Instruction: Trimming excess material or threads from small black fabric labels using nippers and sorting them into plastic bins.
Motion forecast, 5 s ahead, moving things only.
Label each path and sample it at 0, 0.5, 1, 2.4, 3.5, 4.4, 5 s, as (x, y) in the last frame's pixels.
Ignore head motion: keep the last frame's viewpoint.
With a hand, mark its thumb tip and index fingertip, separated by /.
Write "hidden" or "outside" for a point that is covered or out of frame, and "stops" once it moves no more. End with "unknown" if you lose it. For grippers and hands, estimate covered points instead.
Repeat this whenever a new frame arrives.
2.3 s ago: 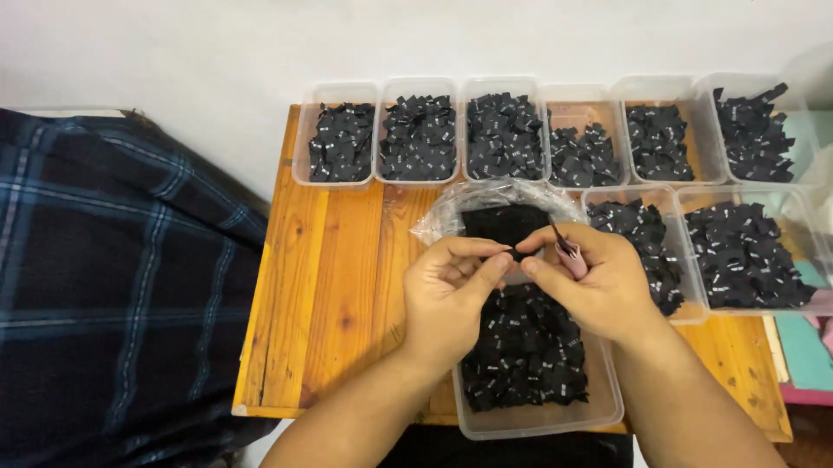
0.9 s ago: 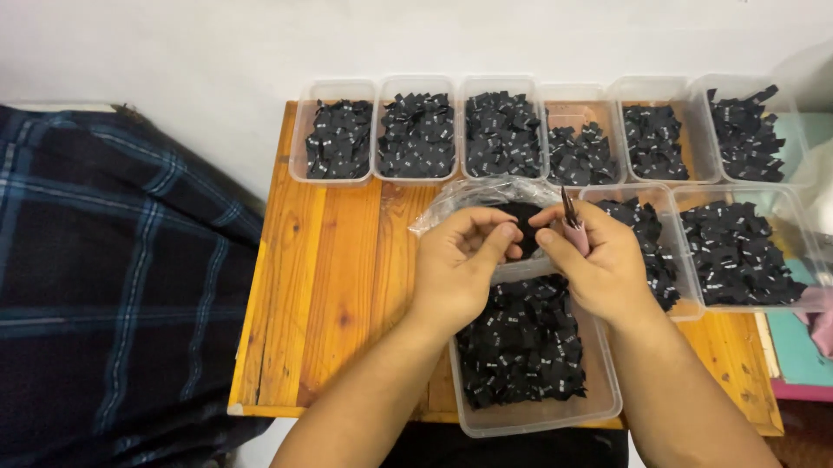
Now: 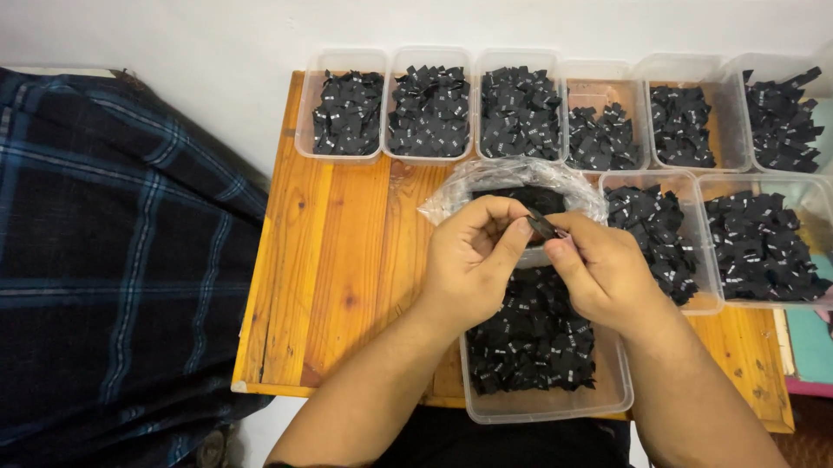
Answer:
right hand: (552, 234)/(537, 231) (553, 234)/(538, 234) (558, 231)/(541, 238) (553, 239)/(542, 243) (551, 235)/(541, 241) (551, 237)/(542, 244) (555, 237)/(543, 250)

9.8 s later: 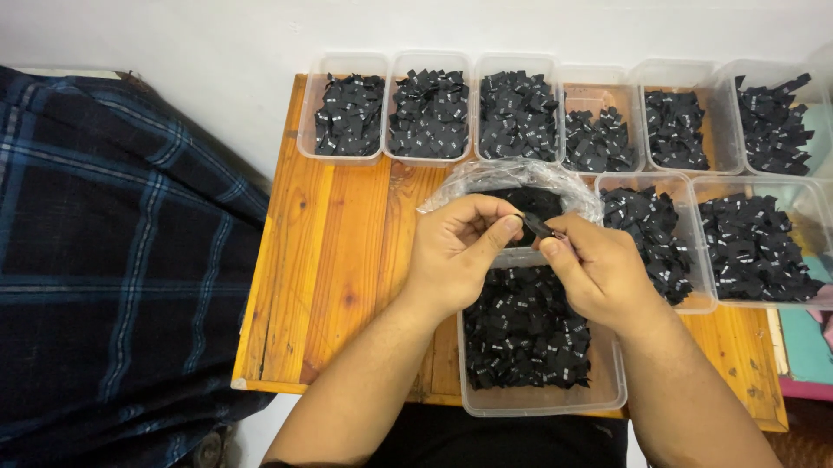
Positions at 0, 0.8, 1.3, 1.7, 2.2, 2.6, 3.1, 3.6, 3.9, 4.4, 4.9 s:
pink-handled thread nippers: (554, 234) (556, 234) (552, 236) (568, 217) (640, 212) (595, 236) (681, 197) outside (826, 157) (646, 270) (600, 258)
small black fabric label: (519, 214) (521, 216) (520, 218) (500, 199) (494, 192) (541, 234) (650, 176) (806, 153) hidden hidden hidden
small black fabric label: hidden hidden hidden hidden hidden hidden hidden hidden hidden (571, 275) (545, 248)
left hand: (516, 217)/(519, 212) (518, 218)/(520, 216) (518, 218)/(520, 216) (481, 198)/(503, 189) (490, 200)/(494, 189) (530, 240)/(530, 199) (558, 296)/(565, 278) (507, 316)/(528, 336) (530, 315)/(541, 321) (547, 291)/(566, 264) (535, 242)/(540, 221)
right hand: (550, 236)/(539, 241) (551, 237)/(539, 240) (549, 237)/(540, 243) (569, 219)/(546, 215) (605, 211)/(598, 191) (556, 239)/(555, 227) (636, 189)/(640, 195) (803, 158)/(807, 177) (794, 155)/(804, 167) (602, 278)/(588, 273) (549, 263)/(549, 257)

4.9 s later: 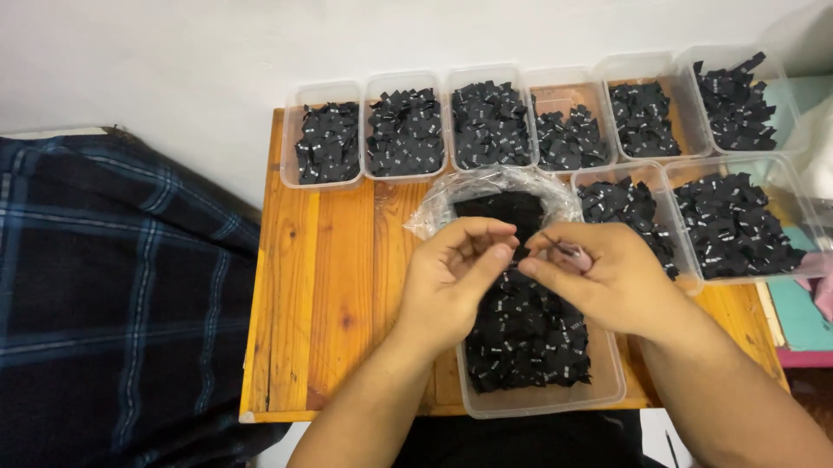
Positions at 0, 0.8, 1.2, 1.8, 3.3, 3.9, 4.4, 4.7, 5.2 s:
pink-handled thread nippers: (574, 256) (585, 238) (599, 224) (582, 234) (534, 250) stops
small black fabric label: (519, 252) (516, 239) (494, 221) (520, 237) (483, 233) (485, 235) (488, 234) stops
left hand: (508, 248)/(511, 227) (508, 244)/(498, 233) (492, 226)/(489, 209) (510, 242)/(510, 228) (490, 234)/(494, 229) (496, 234)/(497, 227) stops
right hand: (527, 266)/(527, 260) (529, 241)/(529, 231) (541, 225)/(541, 218) (530, 239)/(531, 228) (530, 250)/(518, 241) (530, 251)/(519, 243) (533, 245)/(519, 242) (534, 250)/(519, 244) (531, 252)/(519, 244)

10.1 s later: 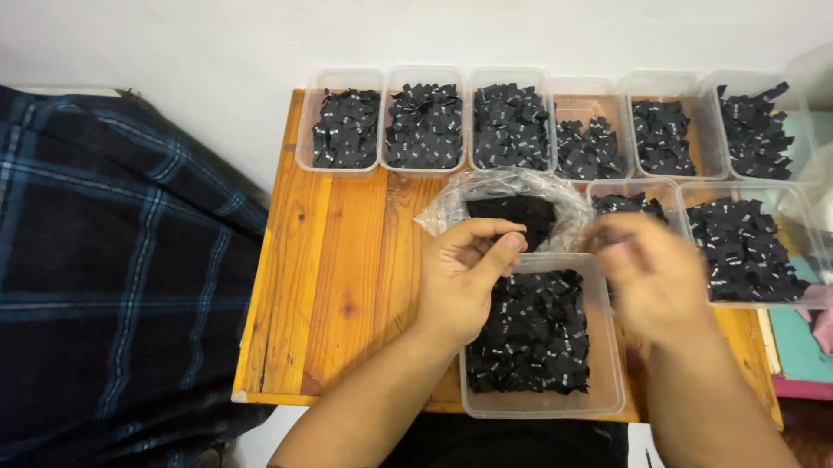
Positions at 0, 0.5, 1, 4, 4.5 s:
pink-handled thread nippers: (622, 250) (554, 253) (555, 254) hidden (673, 272)
small black fabric label: (522, 234) (519, 235) (522, 235) (507, 246) (515, 233)
left hand: (517, 237)/(519, 228) (518, 238)/(519, 228) (523, 239)/(523, 230) (517, 255)/(512, 246) (521, 238)/(523, 236)
right hand: (614, 246)/(592, 234) (542, 253)/(530, 246) (541, 251)/(533, 244) unknown

